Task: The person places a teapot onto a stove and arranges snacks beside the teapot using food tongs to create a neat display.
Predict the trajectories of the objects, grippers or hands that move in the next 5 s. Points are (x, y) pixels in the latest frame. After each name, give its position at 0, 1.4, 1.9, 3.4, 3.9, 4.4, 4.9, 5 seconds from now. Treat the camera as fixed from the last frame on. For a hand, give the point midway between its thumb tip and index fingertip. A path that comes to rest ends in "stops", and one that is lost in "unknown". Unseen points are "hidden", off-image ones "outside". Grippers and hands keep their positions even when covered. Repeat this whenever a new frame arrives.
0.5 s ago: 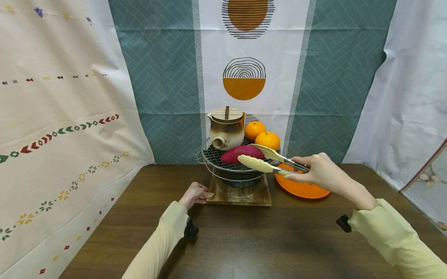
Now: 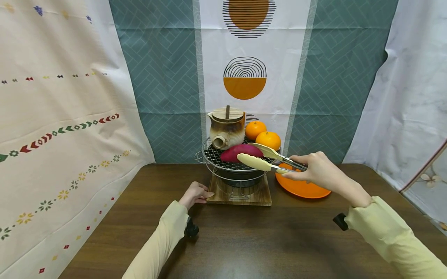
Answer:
metal food tongs with pale yellow tips: (280, 164) (279, 163) (283, 160) (331, 147) (339, 153) (348, 159) (358, 166) (360, 169)
right hand: (285, 167) (285, 167) (289, 164) (331, 155) (342, 165) (351, 170) (359, 176) (361, 177)

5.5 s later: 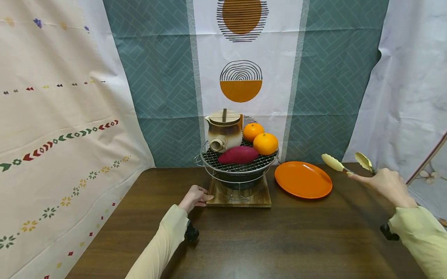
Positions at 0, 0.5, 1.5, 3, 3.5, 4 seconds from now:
metal food tongs with pale yellow tips: (363, 174) (368, 181) (367, 190) (368, 197) (368, 197) hidden
right hand: (363, 181) (366, 188) (366, 193) (366, 199) (366, 200) unknown

